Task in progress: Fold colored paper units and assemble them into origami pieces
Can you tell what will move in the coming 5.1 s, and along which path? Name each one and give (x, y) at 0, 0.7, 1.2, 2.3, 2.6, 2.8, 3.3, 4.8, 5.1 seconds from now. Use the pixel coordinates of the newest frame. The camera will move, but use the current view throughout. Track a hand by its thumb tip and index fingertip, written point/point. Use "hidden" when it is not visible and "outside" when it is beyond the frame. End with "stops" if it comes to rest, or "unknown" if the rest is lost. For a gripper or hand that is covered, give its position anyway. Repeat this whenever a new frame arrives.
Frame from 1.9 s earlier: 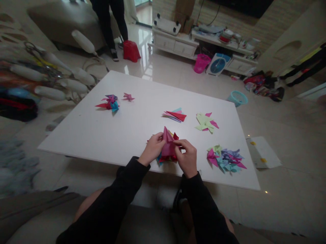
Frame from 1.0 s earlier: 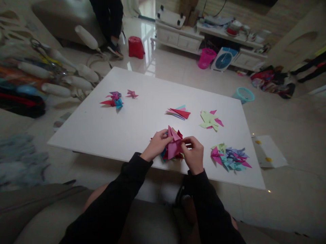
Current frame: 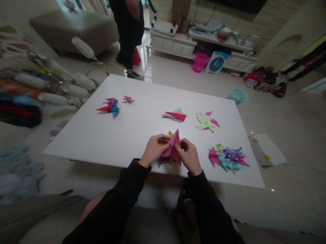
pink paper airplane: (173, 147) (175, 151) (173, 148) (176, 146) (179, 143) (179, 142) (186, 115) (176, 115) (176, 115)
shiny blue paper crane: (115, 110) (115, 110) (115, 110) (115, 110) (115, 110) (115, 110) (115, 110) (114, 109) (152, 130)
left hand: (172, 145)/(173, 141) (174, 145)/(175, 144) (174, 144)/(174, 142) (174, 152)/(173, 149) (172, 147)/(171, 145) (171, 145)/(171, 145) (161, 142)/(163, 141) (127, 125)/(130, 123) (128, 125)/(132, 124)
right hand: (175, 144)/(177, 147) (175, 144)/(178, 147) (174, 144)/(177, 147) (184, 138)/(184, 139) (184, 139)/(185, 140) (184, 139)/(185, 139) (186, 116)/(185, 117) (117, 111)/(114, 111) (150, 127)/(154, 128)

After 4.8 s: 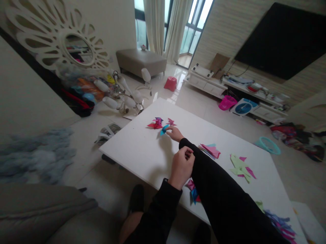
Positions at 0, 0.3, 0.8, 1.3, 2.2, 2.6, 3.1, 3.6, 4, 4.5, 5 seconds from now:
shiny blue paper crane: (165, 129) (202, 163) (222, 188) (224, 190) (220, 190) (220, 189) (221, 187) (285, 214) (274, 206) (274, 209) (274, 209)
left hand: (191, 155)/(193, 153) (194, 156)/(196, 155) (223, 184)/(223, 184) (227, 192)/(228, 188) (225, 190)/(225, 188) (228, 192)/(225, 178) (227, 188)/(221, 177) (227, 185)/(221, 179) (223, 183)/(220, 180) (218, 178)/(220, 176) (199, 160)/(202, 158)
right hand: (167, 132)/(164, 131) (204, 160)/(205, 162) (230, 189)/(235, 191) (231, 192)/(235, 192) (229, 193)/(231, 189) (230, 192)/(232, 187) (234, 191)/(232, 189) (298, 219)/(296, 217) (286, 211)/(286, 210) (266, 183)/(266, 183) (181, 135)/(179, 132)

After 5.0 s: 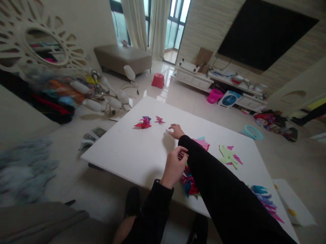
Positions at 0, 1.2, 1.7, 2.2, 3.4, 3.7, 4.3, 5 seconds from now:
light pink paper crane: (159, 121) (220, 167) (220, 168) (218, 168) (220, 171) (221, 170) (222, 172) (222, 173)
left hand: (186, 155)/(189, 153) (212, 173)/(211, 167) (225, 178)/(214, 162) (222, 171)/(217, 164) (224, 176)/(221, 170) (225, 176)/(222, 171) (221, 175)/(219, 166) (221, 177)/(218, 174)
right hand: (170, 132)/(168, 130) (227, 174)/(230, 172) (229, 176)/(231, 174) (224, 176)/(226, 169) (222, 176)/(224, 169) (225, 176)/(222, 167) (225, 176)/(222, 171) (228, 176)/(227, 176)

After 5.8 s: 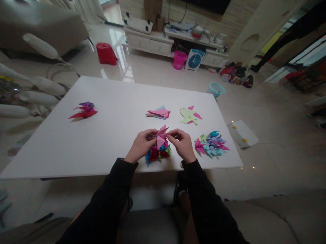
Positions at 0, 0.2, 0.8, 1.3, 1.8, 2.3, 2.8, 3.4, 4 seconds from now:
light pink paper crane: (161, 137) (164, 137) (208, 131) (207, 134) stops
red paper crane: (84, 114) (84, 114) (84, 114) (84, 114) (84, 114) (84, 114) (105, 118) (158, 140) (157, 140)
left hand: (160, 139)/(161, 135) (160, 139)/(159, 130) (152, 135)/(151, 129) (147, 134)/(147, 128) (131, 129)/(133, 124) (81, 128)/(78, 121) (78, 127)/(76, 122) (150, 138)/(152, 136) (155, 137)/(155, 138)
right hand: (167, 135)/(166, 136) (170, 135)/(169, 137) (212, 129)/(212, 130) (213, 132)/(215, 131) (159, 113)/(159, 111) (87, 122)/(82, 118) (100, 120)/(101, 121) (161, 138)/(167, 139) (160, 139)/(162, 136)

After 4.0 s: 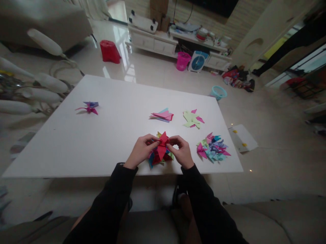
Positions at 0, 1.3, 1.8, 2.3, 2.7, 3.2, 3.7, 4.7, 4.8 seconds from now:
red paper crane: (162, 144) (233, 139) (230, 145) (227, 150) stops
magenta paper crane: (90, 110) (90, 110) (90, 110) (90, 110) (90, 110) (90, 110) (92, 112) (167, 140) (166, 140)
left hand: (161, 142)/(160, 143) (158, 140)/(157, 138) (157, 139)/(157, 138) (153, 138)/(155, 138) (142, 135)/(145, 132) (105, 128)/(106, 125) (98, 127)/(99, 125) (171, 140)/(168, 138) (169, 139)/(167, 138)
right hand: (167, 144)/(168, 141) (237, 141)/(240, 142) unknown

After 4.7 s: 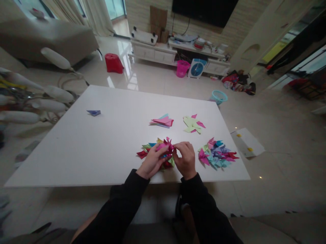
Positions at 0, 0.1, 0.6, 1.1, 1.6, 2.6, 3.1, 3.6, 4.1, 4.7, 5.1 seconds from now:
magenta paper crane: (166, 147) (165, 146) (166, 147) (165, 146) (165, 146) (164, 149) (163, 146) (165, 148) (167, 150) (222, 142) (224, 148)
left hand: (169, 146)/(167, 144) (167, 146)/(165, 144) (165, 146)/(164, 145) (168, 149)/(167, 146) (165, 145)/(166, 145) (166, 150)/(164, 148) (163, 144)/(162, 143) (166, 147)/(166, 146) (160, 146)/(161, 144) (156, 143)/(155, 141) (154, 142)/(154, 140)
right hand: (175, 150)/(171, 150) (173, 151)/(170, 148) (169, 147)/(173, 141) (169, 149)/(173, 145) (168, 150)/(171, 148) (166, 153)/(169, 150) (168, 149)/(170, 146) (168, 151)/(167, 144) (170, 149)/(171, 150) (224, 144)/(223, 143) (225, 147)/(227, 148)

